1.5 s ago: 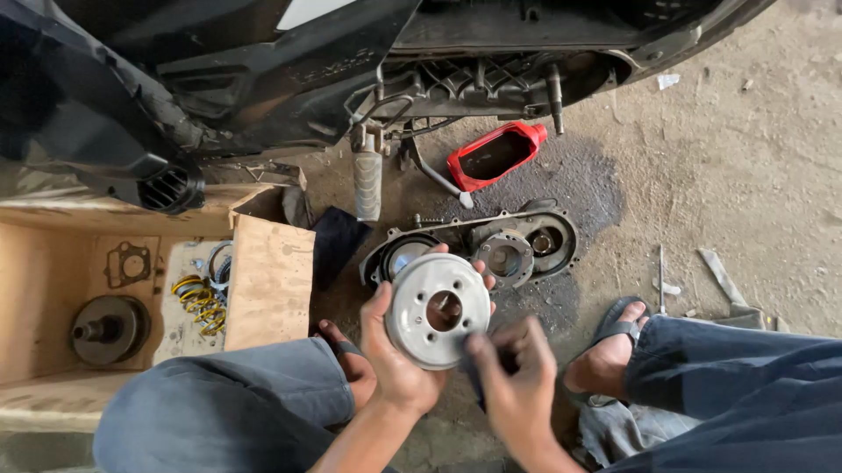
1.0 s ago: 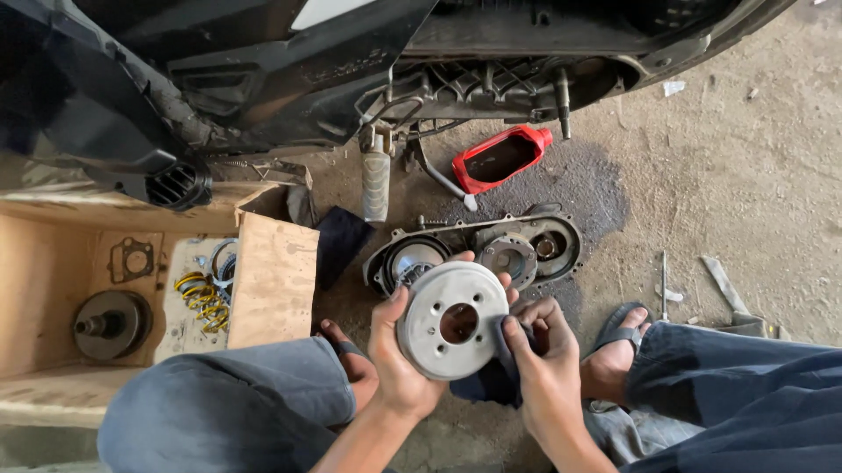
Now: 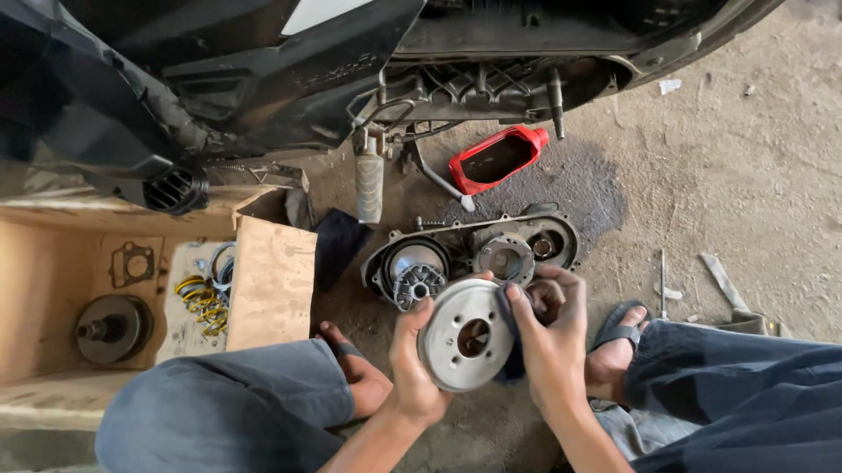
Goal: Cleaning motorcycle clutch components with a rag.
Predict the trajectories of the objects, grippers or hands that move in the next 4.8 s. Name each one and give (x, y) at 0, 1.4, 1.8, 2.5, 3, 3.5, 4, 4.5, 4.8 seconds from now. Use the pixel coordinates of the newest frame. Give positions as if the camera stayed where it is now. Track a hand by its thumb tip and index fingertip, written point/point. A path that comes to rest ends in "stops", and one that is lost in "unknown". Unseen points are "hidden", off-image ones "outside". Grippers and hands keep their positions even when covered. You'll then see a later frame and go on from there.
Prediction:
silver clutch pressure plate: (467, 335) (465, 341) (452, 333) (458, 338) (461, 339) (462, 321) (446, 320) (447, 321) (452, 329)
dark navy wiping rag: (516, 344) (516, 359) (512, 363) (510, 343) (513, 339) (511, 368) (476, 380) (491, 350) (499, 332)
left hand: (426, 304)/(487, 275) (422, 310)/(460, 306) (405, 299)/(464, 286) (417, 310)/(462, 299) (416, 304)/(465, 300) (392, 285)/(453, 281) (396, 302)/(445, 270) (401, 305)/(426, 283) (405, 311)/(432, 294)
right hand: (513, 295)/(538, 272) (517, 300)/(509, 281) (508, 320)/(508, 292) (494, 320)/(508, 293) (498, 307)/(507, 281) (498, 330)/(496, 327) (454, 363)/(475, 332) (462, 344)/(485, 313) (487, 313)/(510, 277)

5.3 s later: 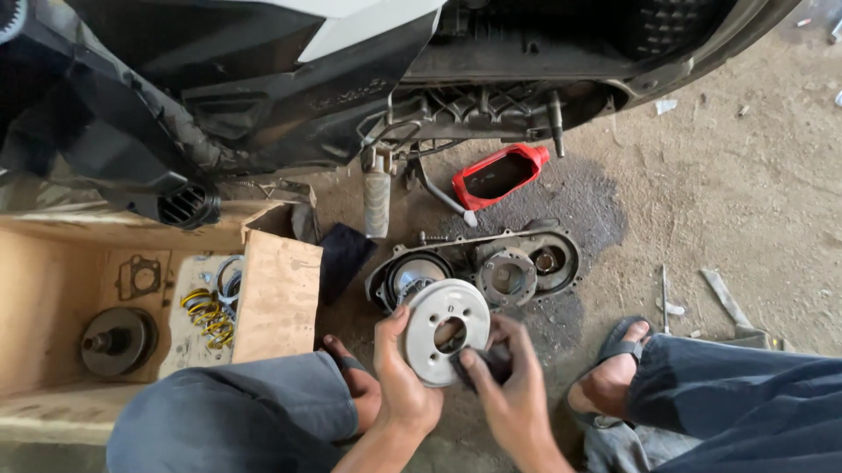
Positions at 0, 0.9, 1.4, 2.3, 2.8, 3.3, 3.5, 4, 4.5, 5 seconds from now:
silver clutch pressure plate: (446, 332) (461, 339) (447, 326) (456, 331) (451, 330) (458, 339) (471, 352) (468, 348) (464, 355) (471, 356)
dark navy wiping rag: (484, 365) (507, 376) (501, 374) (502, 364) (491, 372) (505, 363) (513, 373) (519, 348) (520, 355) (514, 334)
left hand: (398, 319)/(425, 296) (414, 316)/(454, 298) (390, 305)/(429, 287) (400, 310)/(445, 291) (395, 309)/(434, 290) (406, 311)/(445, 297) (425, 319)/(460, 306) (425, 314)/(466, 302) (428, 324)/(467, 307) (432, 322)/(468, 308)
right hand: (464, 356)/(486, 321) (502, 324)/(520, 289) (504, 337)/(517, 335) (499, 337)/(500, 323) (478, 364)/(484, 354) (496, 344)/(497, 322) (505, 332)/(513, 303) (500, 337)/(516, 314) (501, 338)/(509, 320) (489, 329)/(498, 306)

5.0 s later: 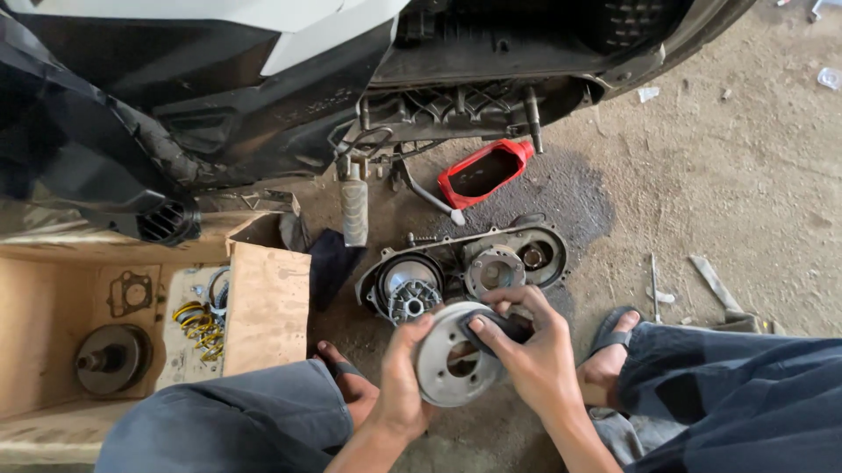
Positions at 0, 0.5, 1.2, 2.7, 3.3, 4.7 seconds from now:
silver clutch pressure plate: (460, 355) (449, 352) (462, 366) (444, 335) (460, 356) (464, 385)
dark navy wiping rag: (501, 331) (505, 357) (504, 347) (483, 397) (489, 387) (518, 329)
left hand: (420, 323)/(456, 307) (405, 323)/(434, 306) (424, 331)/(460, 322) (418, 317)/(435, 326) (446, 326)/(456, 324) (437, 311)/(501, 328)
right hand: (476, 327)/(484, 304) (490, 324)/(492, 322) (481, 319)/(484, 312) (484, 351)/(496, 333) (476, 358)/(489, 349) (480, 385)/(495, 370)

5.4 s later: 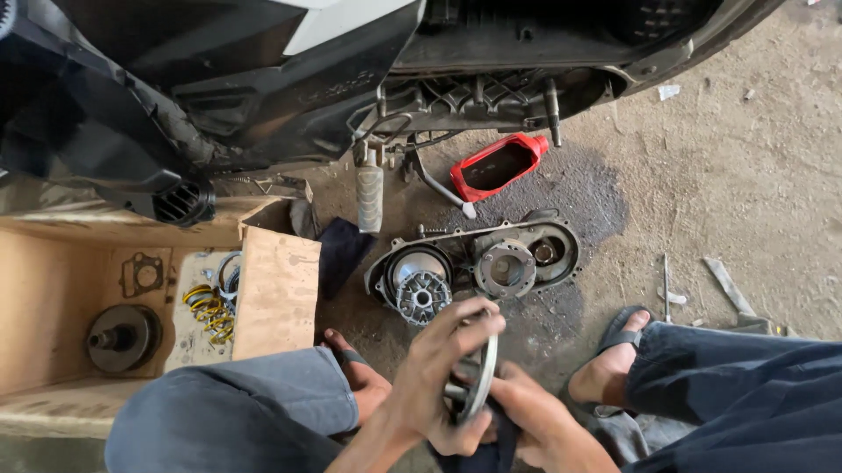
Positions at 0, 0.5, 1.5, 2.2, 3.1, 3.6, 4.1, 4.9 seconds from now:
silver clutch pressure plate: (476, 368) (468, 352) (472, 366) (440, 333) (438, 331) (487, 310) (460, 320) (463, 334)
dark navy wiping rag: (482, 441) (498, 346) (516, 348) (484, 385) (481, 389) (536, 332) (513, 364) (511, 358)
left hand: (490, 418)/(502, 323) (461, 340)/(490, 296) (459, 298)/(522, 336) (416, 314)/(465, 273) (400, 301)/(439, 279) (429, 302)/(450, 293) (418, 287)/(471, 259) (421, 302)/(479, 271)
right hand: (468, 373)/(458, 384) (481, 347)/(516, 337) (491, 356)/(508, 306) (470, 356)/(482, 349) (461, 366)/(471, 321) (517, 317)/(518, 303) (522, 326)/(516, 306) (521, 310)/(530, 307)

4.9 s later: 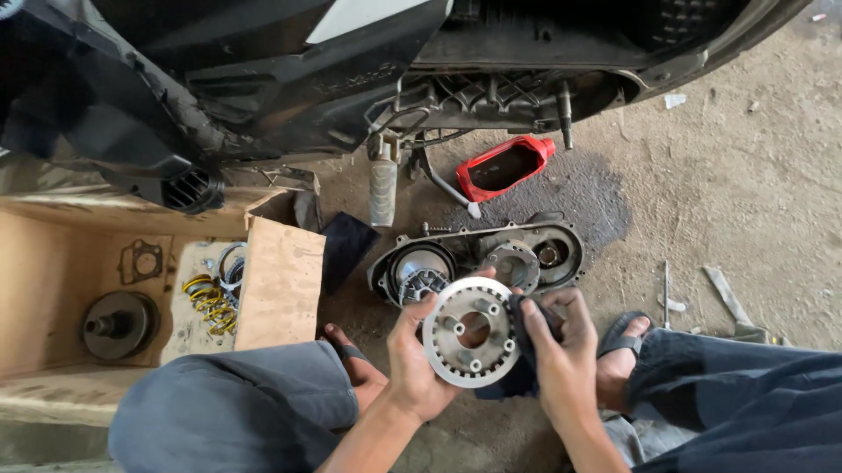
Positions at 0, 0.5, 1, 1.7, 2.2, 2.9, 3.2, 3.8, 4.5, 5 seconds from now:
silver clutch pressure plate: (474, 332) (457, 323) (458, 321) (459, 319) (446, 314) (444, 314) (450, 317) (442, 312) (465, 325) (471, 321)
dark navy wiping rag: (518, 359) (520, 355) (507, 357) (506, 353) (494, 368) (480, 379) (493, 377) (487, 384) (508, 369) (510, 371)
left hand: (432, 299)/(491, 270) (413, 295)/(474, 260) (411, 299)/(470, 260) (410, 298)/(468, 258) (399, 300)/(455, 254) (393, 300)/(446, 250) (401, 302)/(455, 257) (391, 293)/(450, 248) (419, 287)/(475, 267) (413, 285)/(480, 256)
right hand: (530, 311)/(539, 309) (519, 332)/(527, 331) (512, 310)/(523, 311) (511, 310)/(524, 323) (483, 349)/(499, 354) (468, 363)/(492, 367) (500, 331)/(520, 340) (482, 353)/(505, 362) (514, 319)/(536, 325) (524, 320)/(537, 334)

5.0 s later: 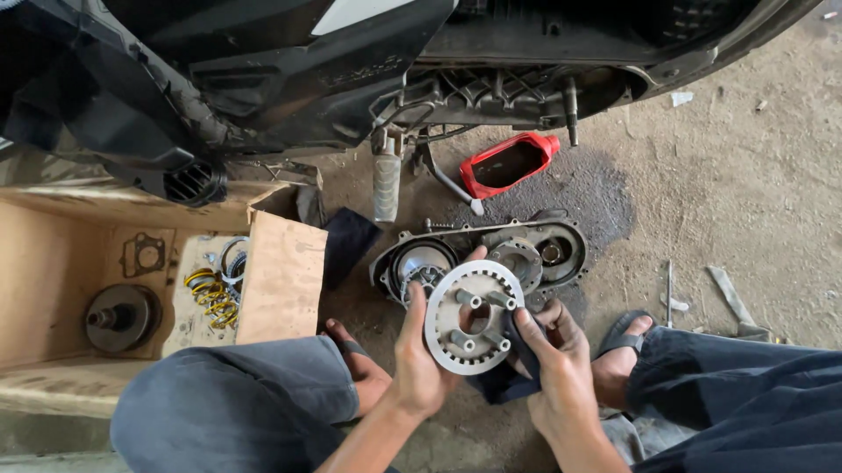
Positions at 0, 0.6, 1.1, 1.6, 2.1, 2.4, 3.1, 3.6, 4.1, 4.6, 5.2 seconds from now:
silver clutch pressure plate: (475, 318) (457, 316) (455, 313) (454, 317) (452, 315) (461, 328) (459, 320) (463, 319) (463, 314) (481, 327) (479, 343)
dark navy wiping rag: (513, 368) (484, 388) (479, 393) (494, 374) (486, 381) (505, 373) (498, 378) (510, 369) (518, 361) (533, 352) (532, 340)
left hand: (417, 281)/(486, 252) (409, 290)/(471, 252) (411, 291)/(471, 252) (407, 301)/(464, 253) (407, 298)/(464, 254) (414, 303)/(475, 261) (414, 305)/(477, 256) (423, 295)/(483, 264) (412, 283)/(469, 261) (434, 294)/(494, 287) (440, 299)/(490, 304)
right hand: (528, 317)/(541, 331) (478, 357)/(503, 367) (461, 376)/(479, 386) (496, 335)/(511, 344) (479, 353)/(497, 371) (508, 324)/(526, 340) (511, 323)/(529, 339) (509, 327)/(531, 336) (524, 335)/(534, 318) (530, 322)/(546, 318) (526, 310)/(539, 310)

